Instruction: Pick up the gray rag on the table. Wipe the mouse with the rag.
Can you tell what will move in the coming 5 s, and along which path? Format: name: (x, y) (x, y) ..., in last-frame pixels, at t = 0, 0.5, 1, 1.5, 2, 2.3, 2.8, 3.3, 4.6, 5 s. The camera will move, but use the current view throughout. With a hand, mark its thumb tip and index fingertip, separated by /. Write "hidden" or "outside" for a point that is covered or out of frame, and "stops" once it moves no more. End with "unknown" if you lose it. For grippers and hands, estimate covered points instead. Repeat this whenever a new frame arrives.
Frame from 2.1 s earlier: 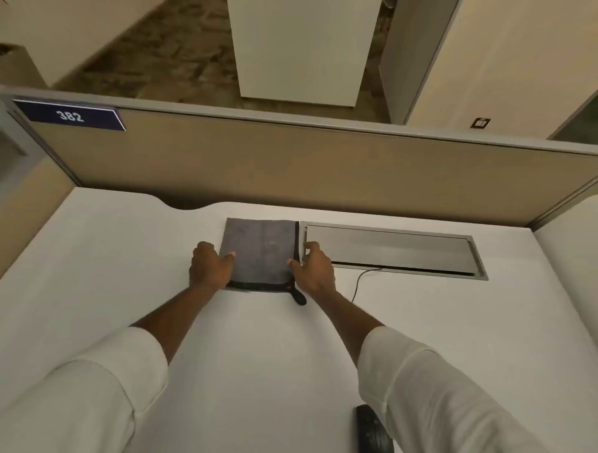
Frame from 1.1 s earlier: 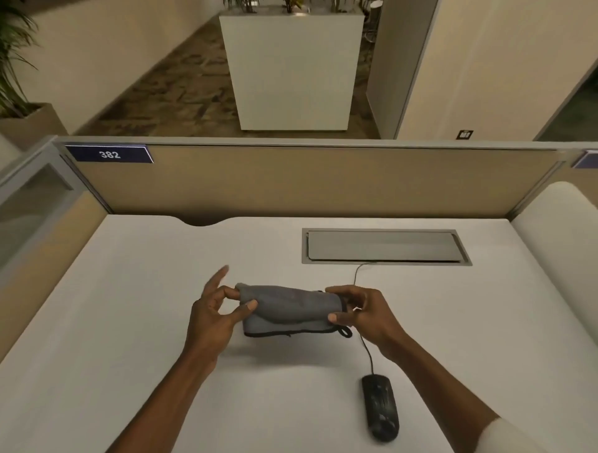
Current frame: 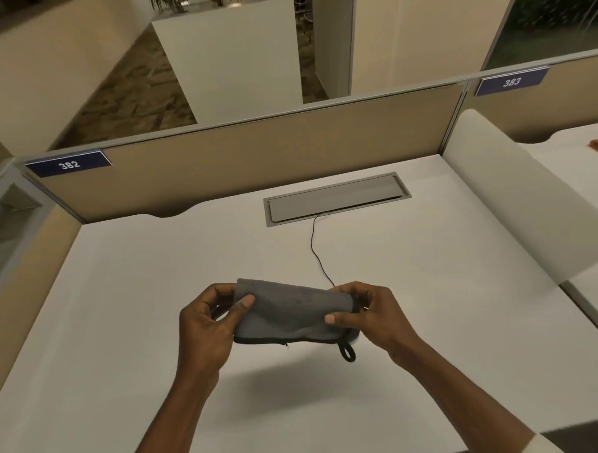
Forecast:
gray rag with black trim: (294, 313) (350, 341) (409, 308) (396, 291) (395, 313) (395, 312) (395, 315) (400, 305) (396, 329) (393, 312)
left hand: (249, 296)/(244, 289) (334, 314)/(329, 306) (341, 325)/(329, 317) (365, 346)/(330, 291) (361, 343)/(331, 291) stops
right hand: (328, 319)/(330, 295) (356, 351)/(354, 312) (401, 304)/(400, 286) (376, 293)/(364, 282) (378, 326)/(355, 309) (379, 324)/(359, 308) (386, 330)/(357, 312) (395, 313)/(375, 285) (386, 356)/(358, 322) (374, 324)/(356, 299)

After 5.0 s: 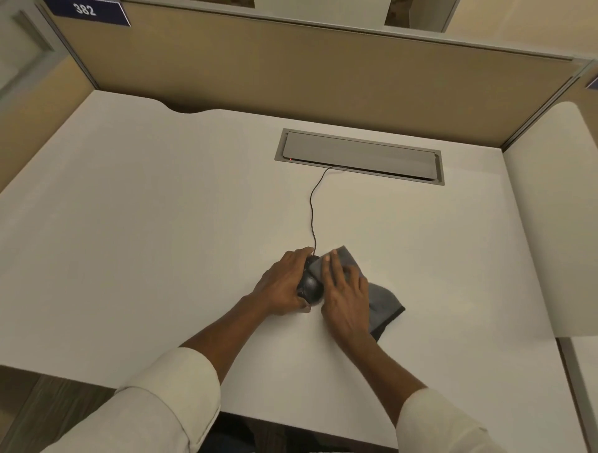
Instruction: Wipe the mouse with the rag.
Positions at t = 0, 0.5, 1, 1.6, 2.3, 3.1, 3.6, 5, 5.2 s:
gray rag with black trim: (363, 293) (358, 324) (359, 279) (356, 296) (355, 306) (355, 329) (361, 338) (338, 357) (342, 350)
left hand: (313, 310)/(311, 253) (321, 302)/(310, 249) (313, 310)/(311, 255) (312, 309)/(310, 252) (313, 307)/(309, 247) (321, 299)/(308, 246) (306, 306)/(308, 248) (311, 312)/(309, 246) (312, 311)/(307, 239)
right hand: (338, 297)/(331, 266) (339, 338)/(322, 301) (326, 281)/(328, 248) (328, 293)/(330, 266) (330, 306)/(329, 275) (331, 333)/(327, 307) (333, 362)/(333, 321) (338, 333)/(334, 305) (343, 321)/(349, 300)

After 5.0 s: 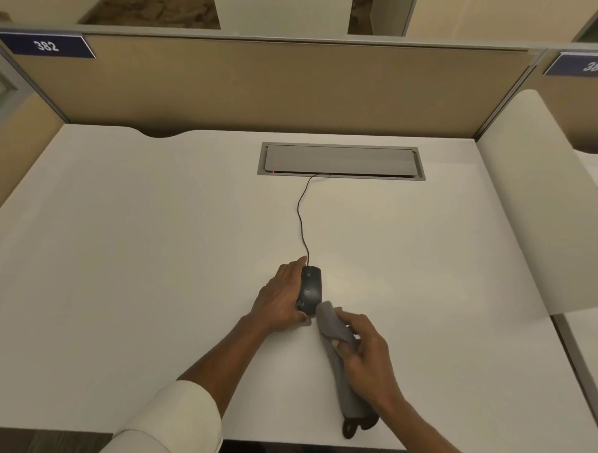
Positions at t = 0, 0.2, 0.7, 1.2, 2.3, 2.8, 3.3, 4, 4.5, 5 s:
gray rag with black trim: (345, 366) (348, 360) (308, 344) (285, 346) (298, 325) (293, 299) (296, 314) (305, 331) (298, 305) (302, 313)
left hand: (312, 324)/(302, 258) (313, 323)/(299, 251) (289, 310)/(273, 289) (279, 306)/(264, 277) (306, 295)/(297, 270) (300, 266)/(295, 251) (304, 284)/(300, 262) (309, 301)/(294, 275) (301, 274)/(293, 255) (303, 281)/(293, 261)
right hand: (341, 342)/(334, 314) (345, 330)/(349, 308) (305, 308)/(314, 293) (287, 325)/(277, 293) (313, 299)/(314, 270) stops

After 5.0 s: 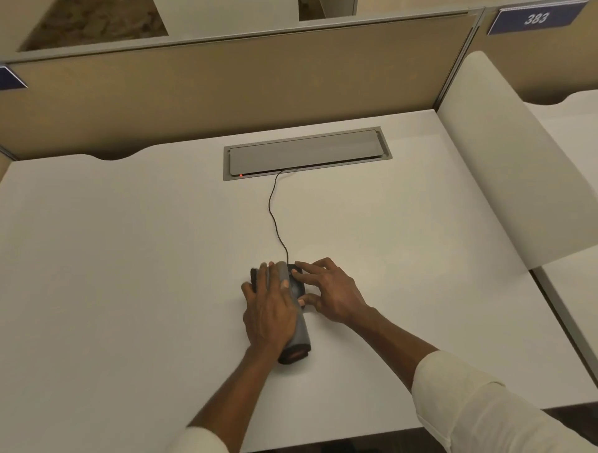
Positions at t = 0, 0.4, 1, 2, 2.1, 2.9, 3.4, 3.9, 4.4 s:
gray rag with black trim: (288, 314) (276, 291) (291, 331) (297, 335) (301, 342) (278, 295) (269, 327) (283, 364) (309, 380)
left hand: (283, 281)/(272, 263) (278, 264)/(271, 247) (293, 307)/(271, 286) (299, 314)/(279, 288) (303, 325)/(283, 297) (278, 263)/(273, 250) (271, 297)/(265, 276) (286, 337)/(272, 304) (312, 346)/(305, 317)

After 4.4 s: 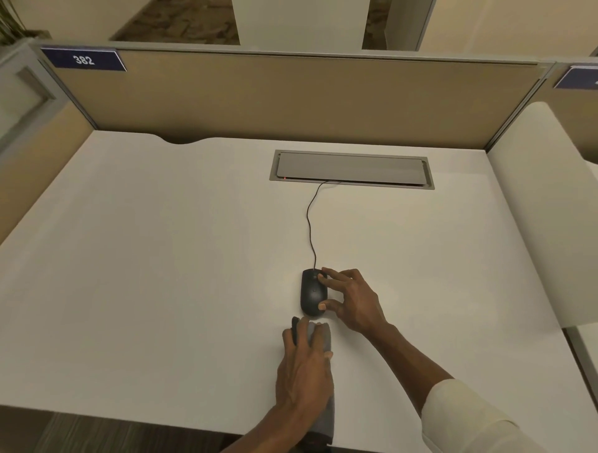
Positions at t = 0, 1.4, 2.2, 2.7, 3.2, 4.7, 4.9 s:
gray rag with black trim: (317, 381) (351, 333) (339, 273) (330, 282) (334, 280) (356, 278) (354, 290)
left hand: (326, 350)/(324, 321) (320, 310)/(330, 315) (322, 316)/(292, 259) (324, 317)/(291, 258) (324, 318)/(296, 259) (322, 318)/(305, 265) (321, 317)/(304, 265)
right hand: (320, 302)/(319, 273) (353, 348)/(363, 318) (340, 279)/(334, 251) (325, 302)/(309, 283) (322, 301)/(315, 280) (338, 275)/(333, 257) (331, 295)/(326, 274)

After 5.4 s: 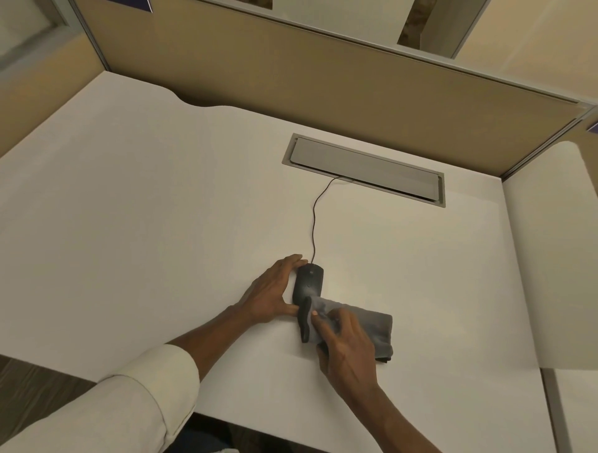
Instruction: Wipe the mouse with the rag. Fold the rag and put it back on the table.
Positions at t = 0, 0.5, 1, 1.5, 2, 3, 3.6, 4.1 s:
gray rag with black trim: (348, 327) (351, 322) (355, 342) (368, 339) (370, 321) (249, 202) (207, 156) (231, 151)
left hand: (309, 313)/(300, 258) (309, 318)/(303, 258) (306, 318)/(302, 259) (307, 325)/(304, 249) (349, 317)/(340, 285) (251, 209)/(236, 179) (175, 128)/(179, 140) (208, 123)/(210, 127)
right hand: (319, 345)/(318, 316) (339, 327)/(337, 303) (322, 342)/(321, 332) (367, 335)/(364, 316) (366, 307)/(374, 295) (271, 176)/(262, 170) (253, 140)/(247, 136) (266, 132)/(269, 130)

